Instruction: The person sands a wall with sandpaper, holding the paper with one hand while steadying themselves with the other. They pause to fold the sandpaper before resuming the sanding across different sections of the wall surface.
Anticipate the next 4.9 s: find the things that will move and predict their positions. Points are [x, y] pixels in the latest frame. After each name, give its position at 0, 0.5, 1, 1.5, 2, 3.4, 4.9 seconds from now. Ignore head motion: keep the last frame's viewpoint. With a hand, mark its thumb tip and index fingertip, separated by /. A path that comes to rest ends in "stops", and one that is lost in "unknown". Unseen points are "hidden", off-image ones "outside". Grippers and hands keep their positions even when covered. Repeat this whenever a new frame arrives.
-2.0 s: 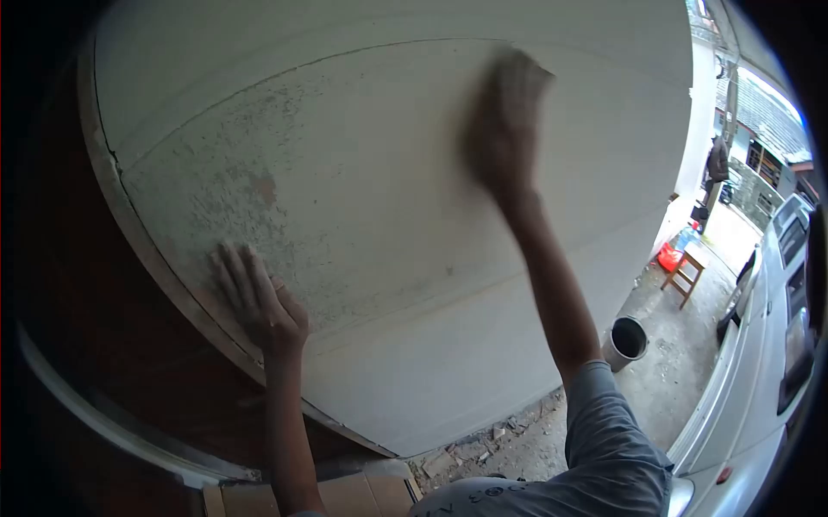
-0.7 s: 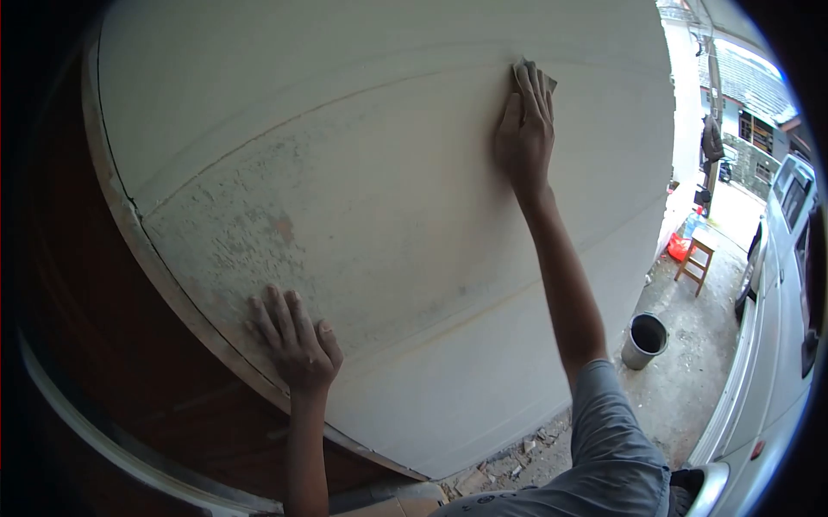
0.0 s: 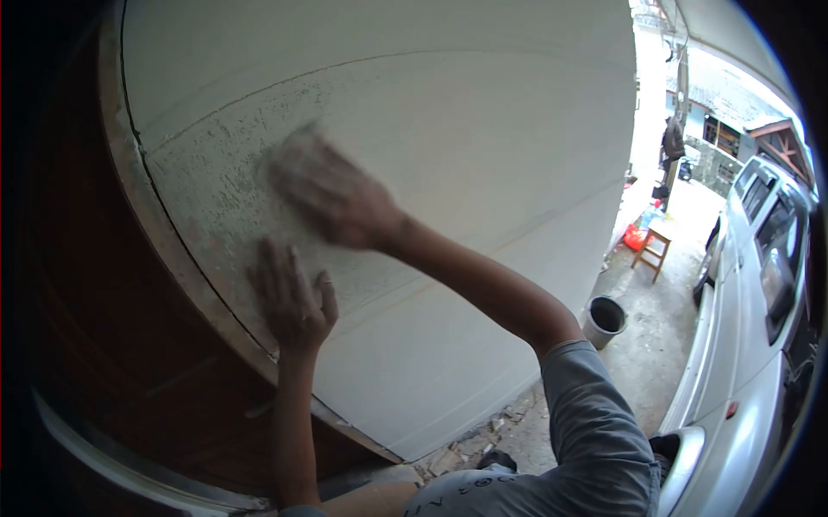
reddish-brown piece of sandpaper: [298, 151] [344, 214] [345, 253] [365, 242] [451, 216] [523, 159] [401, 72]
left hand: [322, 274]/[286, 239] [329, 287]/[279, 259] [325, 294]/[275, 262] [322, 273]/[294, 240] [328, 269]/[309, 231] [332, 266]/[309, 232] [324, 275]/[302, 243]
right hand: [303, 200]/[273, 164] [365, 242]/[339, 219] [365, 272]/[344, 257] [378, 277]/[364, 252] [443, 244]/[444, 221] [494, 171]/[504, 152] [385, 119]/[373, 87]

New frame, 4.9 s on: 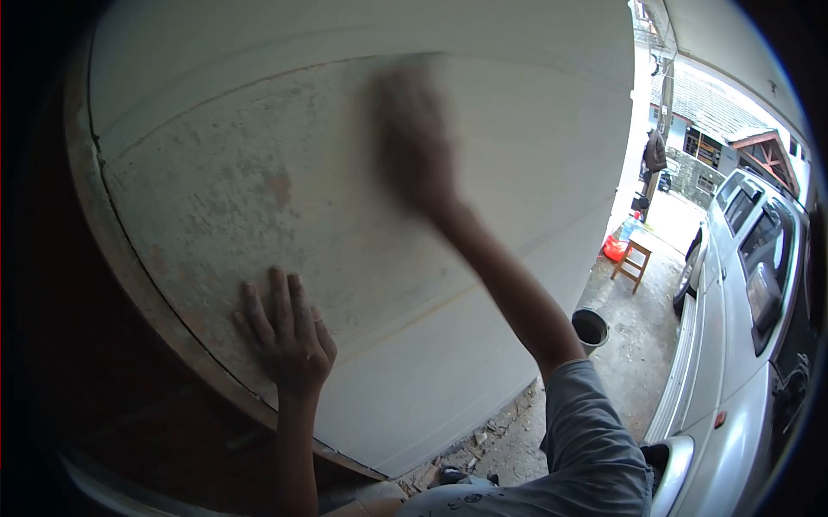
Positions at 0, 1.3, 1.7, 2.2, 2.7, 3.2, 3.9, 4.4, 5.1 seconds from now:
reddish-brown piece of sandpaper: [411, 78] [532, 210] [528, 225] [435, 371] [463, 386] [545, 366] [568, 357] [557, 341] [535, 368]
left hand: [312, 312]/[286, 274] [322, 321]/[289, 291] [319, 305]/[287, 271] [370, 412]/[336, 374] [458, 396]/[467, 395] [541, 372]/[543, 365] [576, 368]/[572, 363] [557, 348]/[556, 337] [540, 366]/[536, 364]
right hand: [388, 132]/[376, 93] [516, 225]/[524, 206] [488, 250]/[496, 231] [460, 361]/[434, 353] [518, 381]/[502, 357] [645, 304]/[615, 298] [598, 367]/[590, 335] [582, 347]/[565, 326] [544, 371]/[534, 365]

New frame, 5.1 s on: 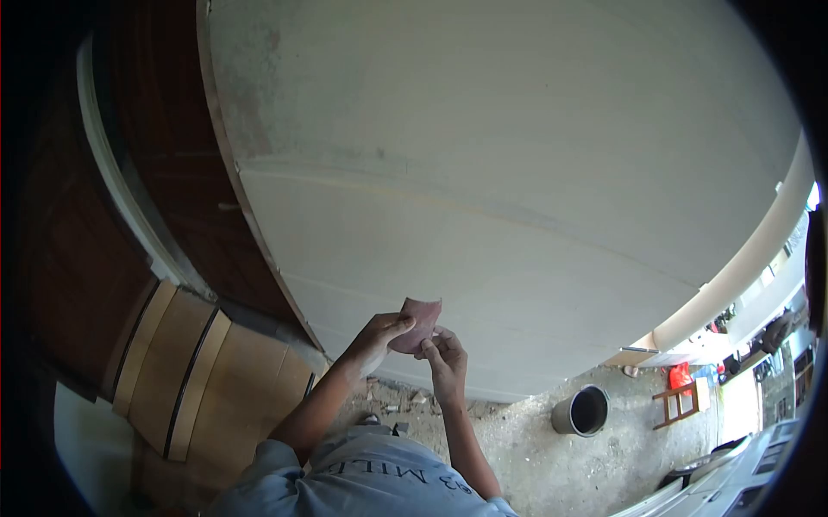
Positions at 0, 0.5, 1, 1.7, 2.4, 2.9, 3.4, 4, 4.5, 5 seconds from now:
reddish-brown piece of sandpaper: [417, 324] [338, 157] [332, 33] [353, 26] [302, 9] outside outside outside outside [416, 17]
left hand: [411, 320]/[422, 323] [341, 172]/[347, 145] [342, 48]/[337, 21] [358, 48]/[353, 16] [322, 19]/outside [391, 6]/outside outside outside [441, 2]/outside [442, 36]/[442, 8]
right hand: [424, 340]/[426, 327] [502, 240]/[511, 211] [578, 14]/outside outside outside unknown

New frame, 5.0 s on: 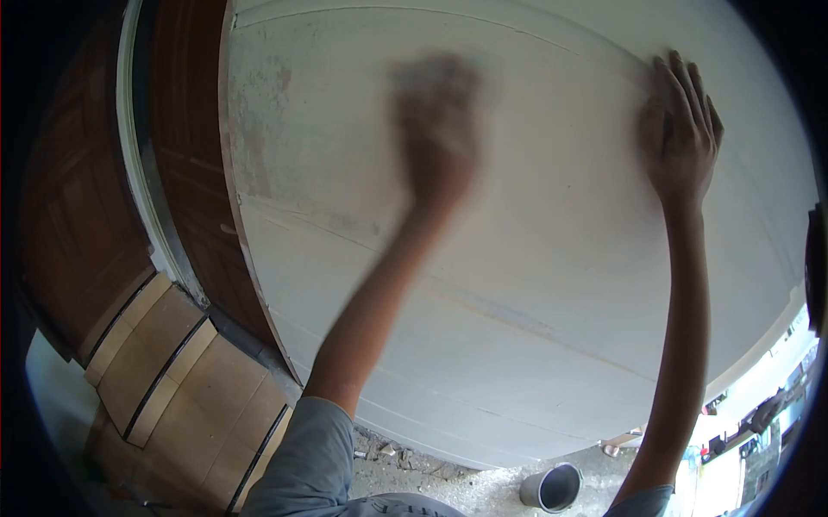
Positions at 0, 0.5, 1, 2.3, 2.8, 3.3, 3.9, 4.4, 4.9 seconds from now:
reddish-brown piece of sandpaper: [440, 81] [427, 93] [462, 101] [307, 42] [327, 40] [348, 39] [515, 112] [515, 110] [497, 158]
left hand: [467, 110]/[473, 75] [461, 122]/[461, 84] [485, 137]/[493, 102] [347, 53]/[343, 26] [369, 51]/[369, 18] [377, 55]/[373, 21] [519, 150]/[551, 131] [518, 152]/[547, 125] [487, 188]/[523, 166]
right hand: [658, 96]/[657, 62] [657, 97]/[658, 62] [657, 98]/[658, 68] [659, 105]/[661, 73] [661, 102]/[664, 69] [663, 105]/[656, 80] stops

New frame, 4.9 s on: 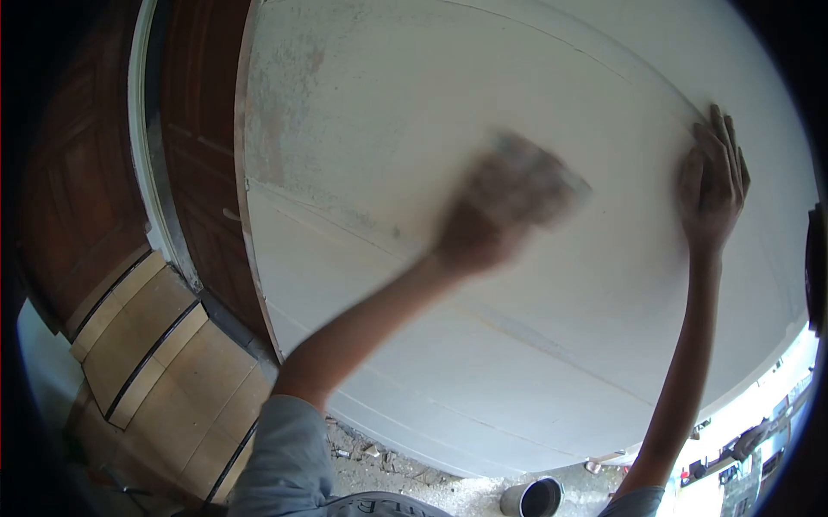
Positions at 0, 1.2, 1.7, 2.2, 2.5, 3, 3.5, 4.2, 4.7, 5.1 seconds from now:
reddish-brown piece of sandpaper: [540, 174] [353, 132] [342, 150] [343, 183] [516, 291] [499, 289] [437, 241] [385, 176] [335, 150] [382, 143]
left hand: [524, 205]/[566, 187] [384, 155]/[382, 118] [379, 179]/[372, 143] [368, 205]/[358, 172] [509, 306]/[540, 295] [498, 308]/[523, 295] [447, 274]/[457, 248] [415, 201]/[416, 165] [368, 179]/[359, 150] [393, 177]/[407, 147]
right hand: [700, 144]/[698, 125] [698, 143]/[698, 124] [701, 143]/[698, 121] [697, 137]/[696, 122] [694, 139]/[697, 123] [699, 137]/[699, 119] [701, 140]/[700, 118] [589, 212]/[613, 165] [576, 238]/[597, 197] [573, 242]/[594, 203]

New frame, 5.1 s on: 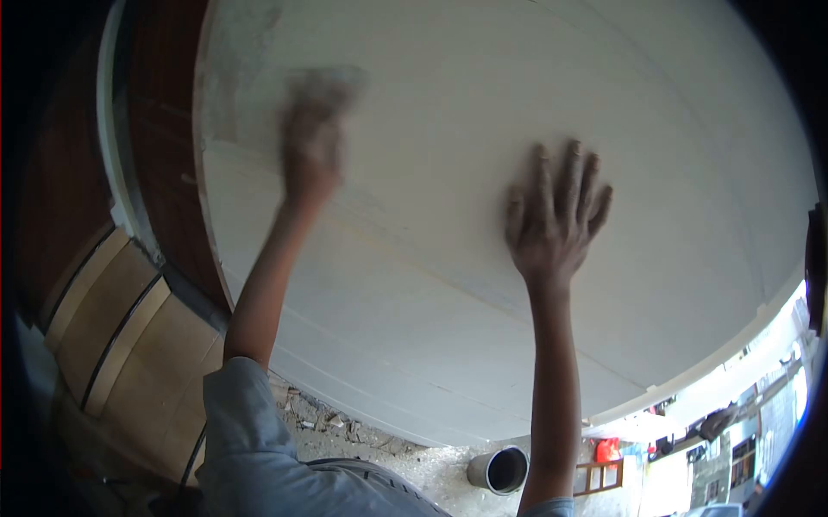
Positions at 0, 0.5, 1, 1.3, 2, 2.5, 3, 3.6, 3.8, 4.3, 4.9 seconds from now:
reddish-brown piece of sandpaper: [326, 90] [328, 65] [363, 45] [466, 165] outside [534, 198] [274, 391] [253, 381] [303, 420] [274, 442] [279, 433]
left hand: [337, 124]/[351, 94] [341, 95]/[348, 58] [378, 75]/[398, 35] [458, 183]/[489, 161] [495, 29]/outside [549, 214]/[576, 198] [266, 384]/[271, 377] [240, 375]/[248, 372] [296, 409]/[302, 408] [261, 432]/[264, 426] [269, 420]/[267, 422]
right hand: [518, 186]/[539, 147] [525, 190]/[538, 152] [536, 192]/[546, 160] [542, 193]/[554, 162] [551, 197]/[566, 170] [593, 214]/[624, 196] [388, 429]/[390, 424] [370, 515]/outside [348, 444]/[346, 437] [271, 443]/[277, 429] [283, 422]/[272, 418]

